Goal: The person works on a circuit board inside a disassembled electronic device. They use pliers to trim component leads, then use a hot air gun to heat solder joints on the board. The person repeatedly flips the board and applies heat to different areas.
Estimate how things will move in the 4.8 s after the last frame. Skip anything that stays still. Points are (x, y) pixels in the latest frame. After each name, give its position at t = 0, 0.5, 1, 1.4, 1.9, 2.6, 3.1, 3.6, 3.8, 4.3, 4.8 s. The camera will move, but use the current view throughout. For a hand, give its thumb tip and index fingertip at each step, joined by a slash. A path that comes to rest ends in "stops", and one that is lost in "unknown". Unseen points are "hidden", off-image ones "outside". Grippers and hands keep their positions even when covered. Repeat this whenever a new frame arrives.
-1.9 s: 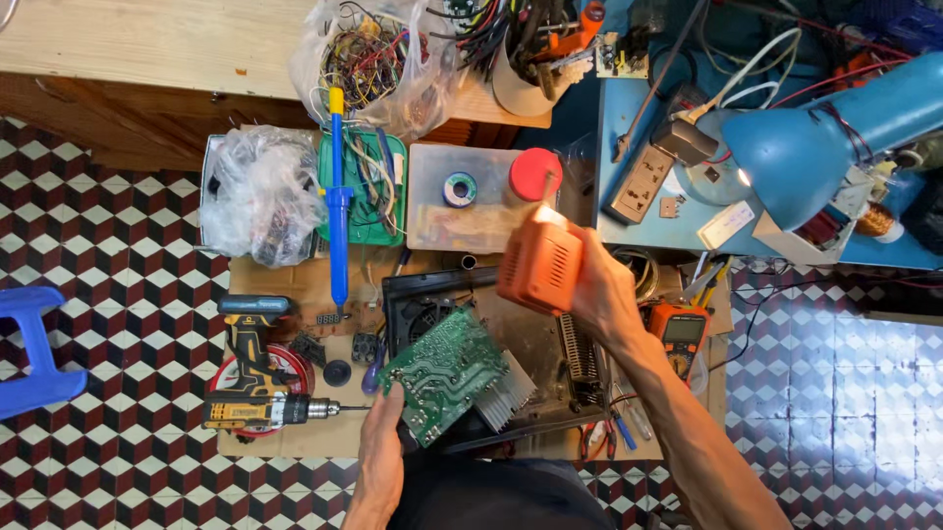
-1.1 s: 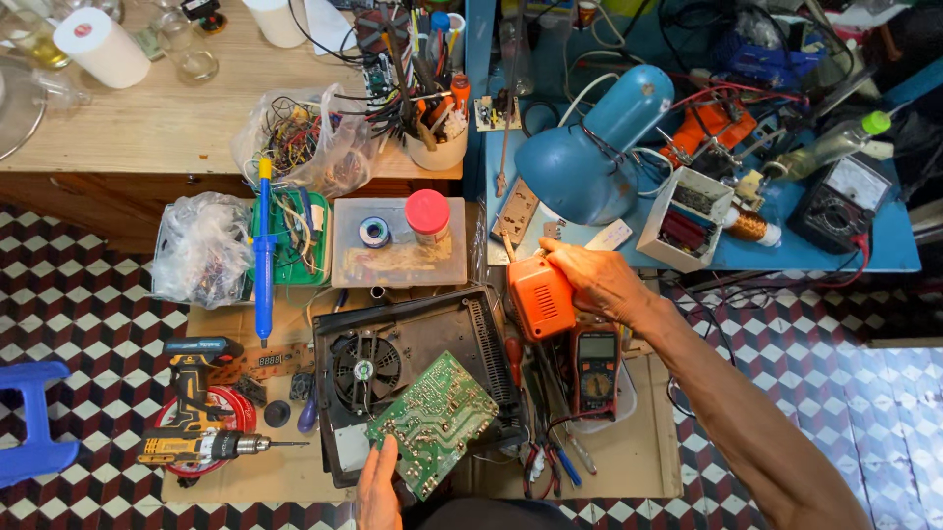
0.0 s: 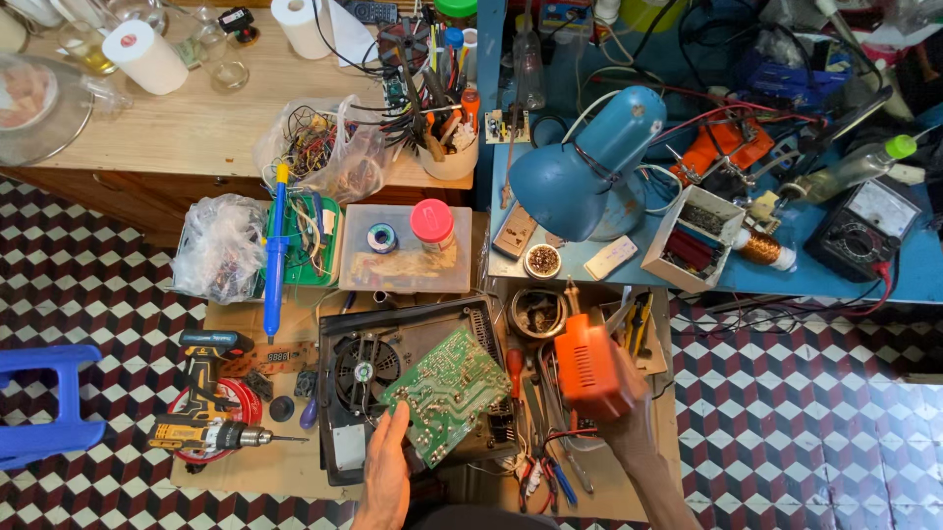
green circuit board with heatsink: (446, 395) (470, 357) (474, 348) (462, 361) (413, 345) (491, 318) (503, 305) (508, 296) (514, 302) (522, 309) (521, 309)
orange soldering gun: (592, 370) (602, 321) (605, 328) (611, 321) (616, 313) (608, 312) (616, 311) (619, 392) (594, 394) (586, 388) (583, 385)
left hand: (396, 408)/(401, 408) (419, 364)/(417, 371) (428, 347)/(430, 355) (412, 363)/(410, 370) (366, 357)/(385, 349) (439, 325)/(455, 320) (452, 308)/(450, 310) (462, 297)/(482, 294) (471, 300)/(490, 300) stops
right hand: (580, 380)/(593, 356) (561, 333)/(568, 325) (562, 339)/(575, 322) (564, 324)/(566, 329) (567, 320)/(570, 324) (562, 320)/(569, 318) (568, 317)/(571, 318) (561, 388)/(568, 375) (538, 401)/(548, 380) (531, 395)/(535, 388) (528, 395)/(533, 388)

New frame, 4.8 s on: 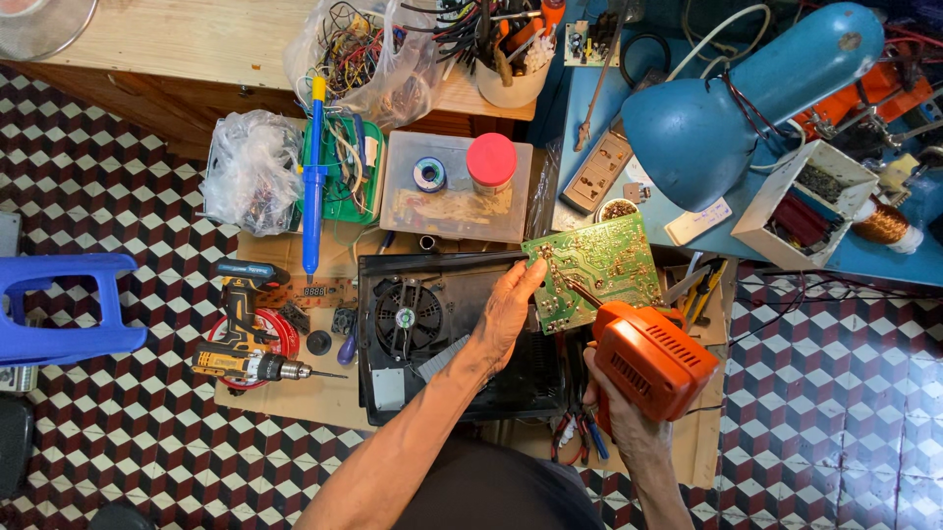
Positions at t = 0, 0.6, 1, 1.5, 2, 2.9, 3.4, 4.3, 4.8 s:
orange soldering gun: (654, 361) (648, 360) (646, 360) (647, 361) (647, 360) (664, 350) (662, 367) (655, 366) (694, 379)
right hand: (590, 366)/(595, 357) (586, 365)/(589, 358) (584, 365)/(587, 356) (586, 367)/(587, 360) (586, 366)/(588, 359) (605, 363)/(601, 352) (597, 374)/(598, 358) (591, 370)/(593, 361) (627, 383)/(632, 357)

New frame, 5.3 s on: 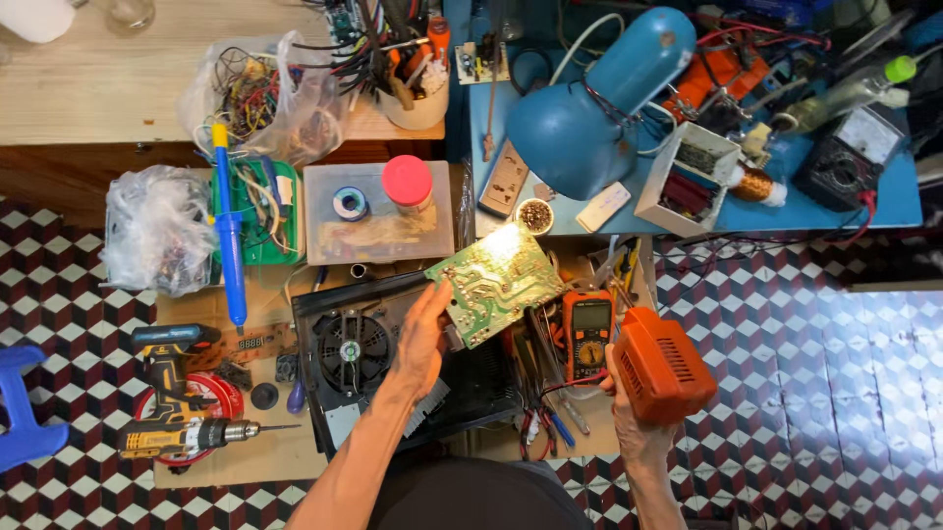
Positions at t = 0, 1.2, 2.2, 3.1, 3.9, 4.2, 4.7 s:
green circuit board with heatsink: (495, 284) (585, 340) (604, 484) (584, 429) (573, 412) (485, 371) (456, 372)
orange soldering gun: (665, 367) (647, 406) stops
left hand: (444, 286)/(447, 276) (479, 332)/(492, 332) (538, 385)/(559, 352) (518, 362)/(526, 323) (507, 348)/(514, 307) (454, 353)/(451, 328) (440, 371)/(441, 359)
right hand: (613, 371)/(627, 354) (642, 433)/(677, 421) (626, 320)/(588, 305) (634, 323)/(622, 273) (617, 315)/(604, 286) (543, 320)/(537, 312) (502, 337)/(514, 313)

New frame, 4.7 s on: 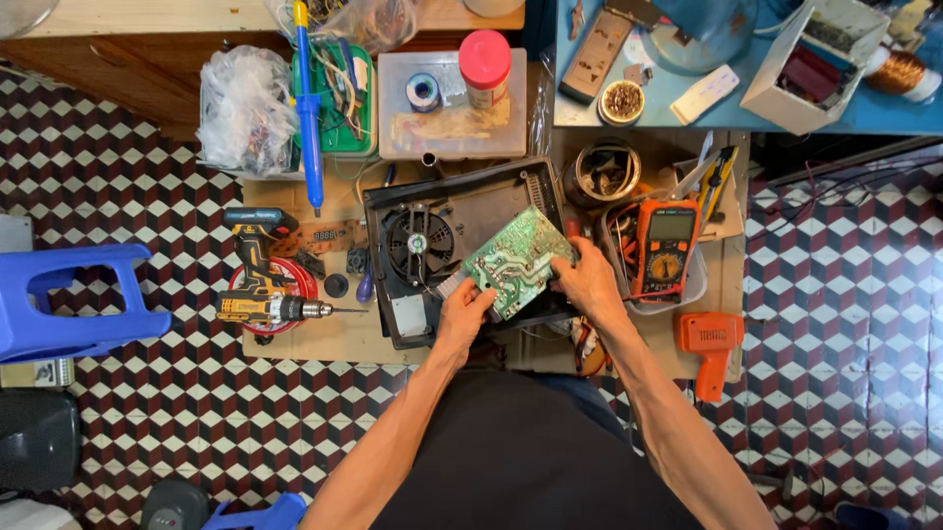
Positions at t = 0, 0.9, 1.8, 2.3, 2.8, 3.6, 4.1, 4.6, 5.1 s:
green circuit board with heatsink: (519, 262) (496, 266) stops
blue spool of solder wire: (423, 93) (423, 93) (388, 93) (398, 92) (491, 242) (481, 270) (493, 282) (501, 314) (527, 383)
left hand: (492, 292)/(493, 283) (431, 316)/(442, 328) (397, 130)/(379, 84) (405, 109)/(393, 68) (502, 276)/(480, 221) (489, 303)/(480, 249) (502, 304)/(490, 264) (509, 327)/(508, 298) (565, 350)/(575, 362)
right hand: (558, 258)/(572, 238) (571, 364)/(570, 361) (580, 352)/(586, 344) (599, 324)/(599, 321) (518, 235)/(512, 219) (561, 270)/(569, 238) (567, 270)/(577, 245) (601, 272)/(605, 251) (668, 335)/(660, 317)

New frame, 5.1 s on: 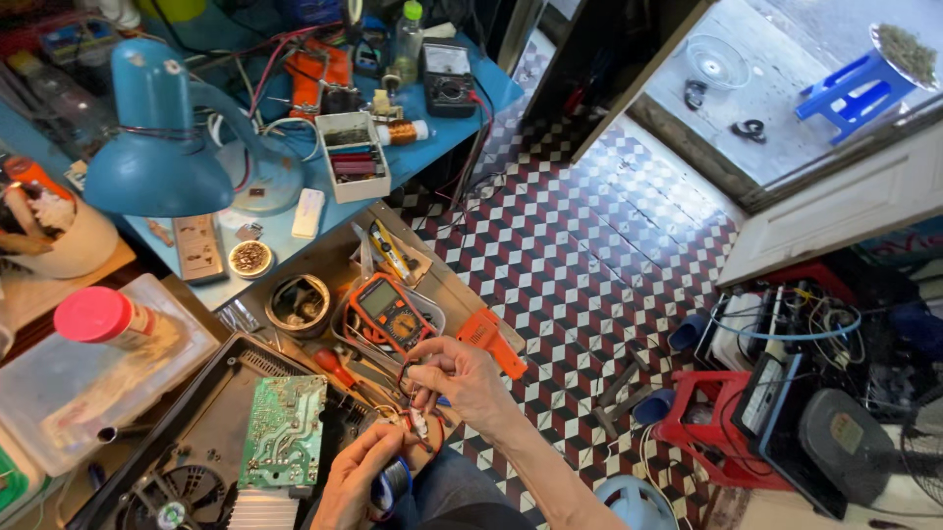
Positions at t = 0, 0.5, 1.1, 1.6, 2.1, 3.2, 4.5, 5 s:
orange soldering gun: (482, 331) (491, 332) (499, 333) (510, 309) (365, 393) (355, 396) (339, 406) (337, 408)
blue spool of solder wire: (389, 487) (423, 476) outside outside outside (314, 512) hidden hidden
left hand: (391, 435)/(408, 436) (418, 422)/(435, 426) outside/(316, 526) (281, 521)/(285, 501) (262, 510)/(265, 498) (272, 486)/(284, 487) stops
right hand: (416, 368)/(409, 359) (491, 326)/(484, 317) (507, 362)/(526, 325) (495, 351)/(487, 319) (376, 431)/(384, 417) (367, 433)/(379, 417) (353, 441)/(359, 429) (349, 445)/(368, 432)

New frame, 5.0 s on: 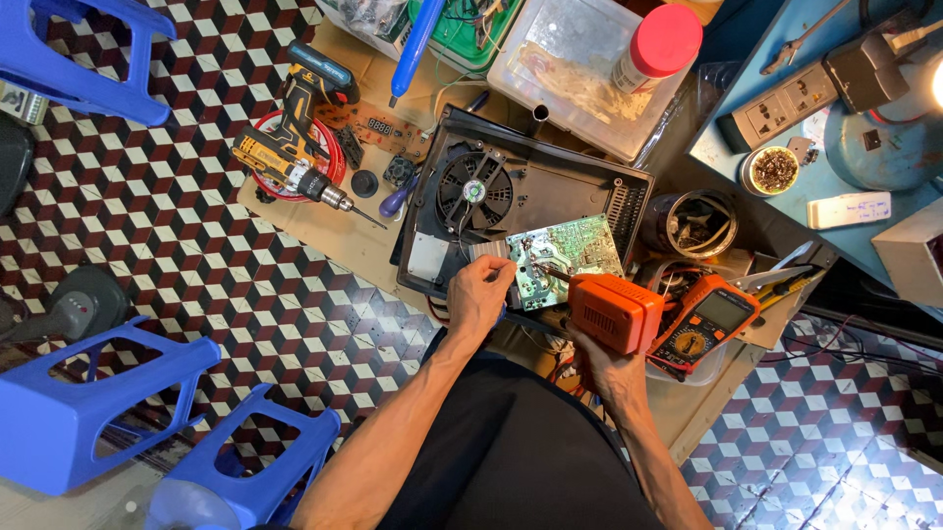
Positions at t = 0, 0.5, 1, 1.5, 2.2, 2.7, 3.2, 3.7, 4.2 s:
orange soldering gun: (614, 312) (613, 314) (611, 314) (613, 315) (613, 314) (614, 314) (630, 321) (628, 327) (620, 328)

